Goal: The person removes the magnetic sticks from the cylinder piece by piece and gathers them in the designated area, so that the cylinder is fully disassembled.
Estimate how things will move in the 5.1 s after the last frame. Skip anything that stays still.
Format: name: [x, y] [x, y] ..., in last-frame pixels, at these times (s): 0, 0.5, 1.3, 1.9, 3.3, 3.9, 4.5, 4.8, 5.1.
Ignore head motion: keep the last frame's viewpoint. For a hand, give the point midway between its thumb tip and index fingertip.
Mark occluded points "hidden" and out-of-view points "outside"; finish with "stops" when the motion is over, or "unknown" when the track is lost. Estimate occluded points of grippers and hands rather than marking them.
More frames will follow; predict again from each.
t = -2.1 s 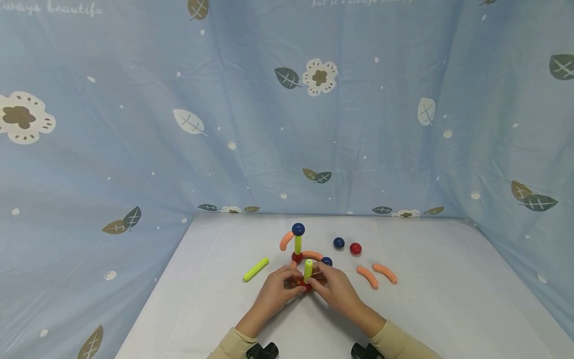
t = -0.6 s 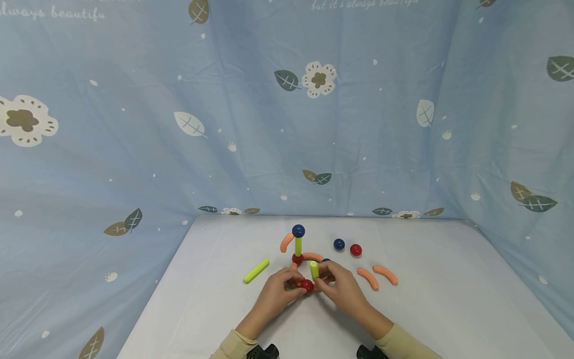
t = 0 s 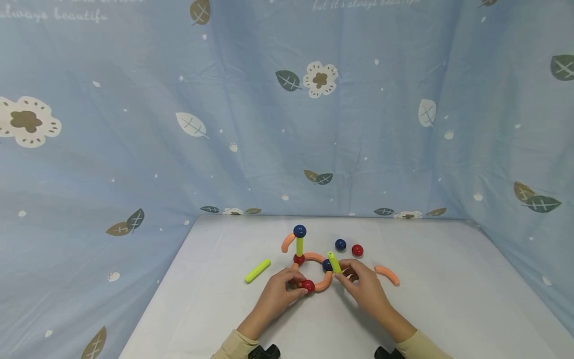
lime green straight magnetic stick: [335, 265] [357, 259] [394, 264] [407, 272] hidden [409, 273] stops
left hand: [305, 290] [305, 290] [305, 290] [306, 290] [305, 290] [304, 287] [287, 272] [280, 259] [281, 247]
right hand: [335, 274] [360, 267] [399, 272] [414, 279] [383, 272] [348, 273] [329, 267] [321, 252] [310, 242]

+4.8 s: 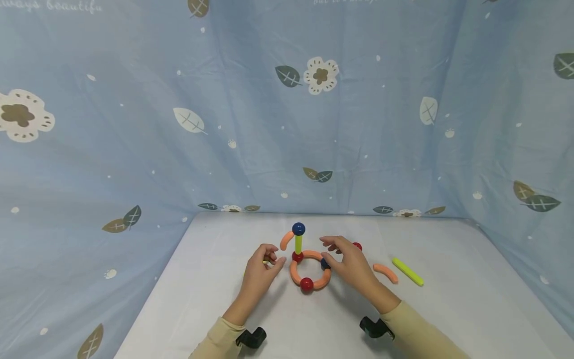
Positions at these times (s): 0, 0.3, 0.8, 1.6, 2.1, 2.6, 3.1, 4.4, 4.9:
orange curved magnetic stick: [286, 239] [286, 239] [286, 239] [286, 239] [286, 239] [283, 240] [268, 244] [238, 263] [237, 266]
left hand: [279, 257] [280, 245] [283, 238] [285, 241] [286, 241] [282, 241] [267, 246] [235, 263] [235, 265]
right hand: [320, 250] [309, 240] [299, 231] [294, 232] stops

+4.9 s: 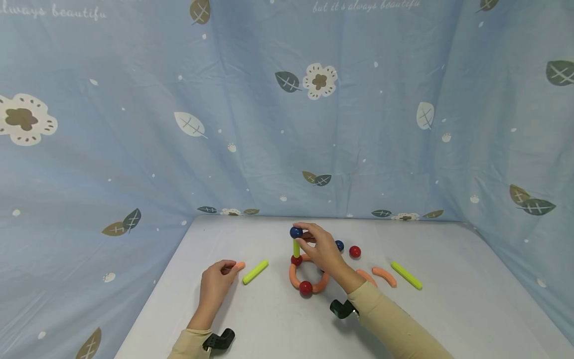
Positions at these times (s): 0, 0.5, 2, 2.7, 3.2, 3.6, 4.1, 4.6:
left hand: [234, 268] [233, 268] [260, 257] [286, 254] [294, 249] stops

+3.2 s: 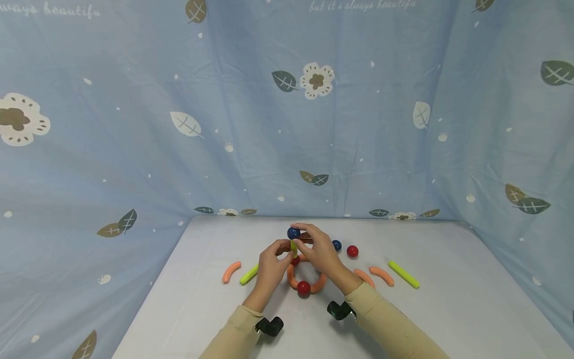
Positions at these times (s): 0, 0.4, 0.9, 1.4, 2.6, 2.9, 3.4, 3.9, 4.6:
dark blue magnetic ball: [293, 233] [294, 233] [295, 232] [300, 230] [321, 241] [322, 241] stops
right hand: [290, 236] [290, 236] [292, 235] [297, 231] [318, 243] [319, 244] [321, 243] [323, 243] [315, 253]

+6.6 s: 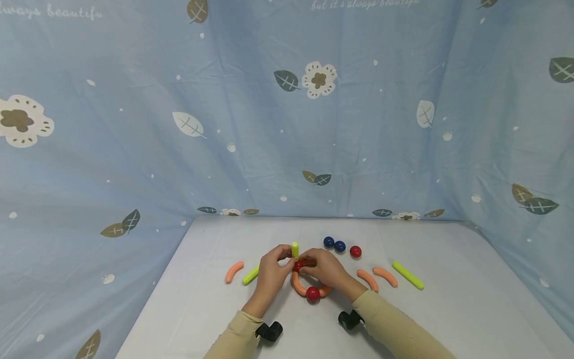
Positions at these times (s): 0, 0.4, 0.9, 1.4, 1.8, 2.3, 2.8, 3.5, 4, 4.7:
lime green straight magnetic stick: [295, 251] [290, 247] [285, 244] [276, 245] [273, 246] [272, 250] stops
left hand: [294, 257] [289, 253] [282, 249] [273, 249] [268, 250] [266, 252] [265, 251] [266, 250] [275, 250] [296, 271]
right hand: [297, 268] [297, 269] [297, 269] [296, 269] [296, 270] [296, 270] [296, 270] [304, 266] [310, 273] [310, 290]

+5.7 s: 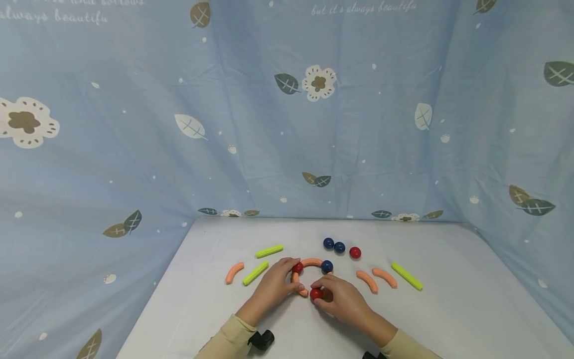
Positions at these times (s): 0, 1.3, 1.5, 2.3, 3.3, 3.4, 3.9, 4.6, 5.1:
ring of orange curved sticks with red and blue balls: [315, 275] [310, 267] [308, 266] stops
orange curved magnetic stick: [298, 286] [295, 289] [299, 290] [309, 292] [308, 292] [308, 292] [309, 293] [320, 293] [341, 289]
right hand: [311, 300] [320, 283] [321, 279] [323, 270] [310, 289] [309, 292] [306, 296] [319, 298] [339, 292]

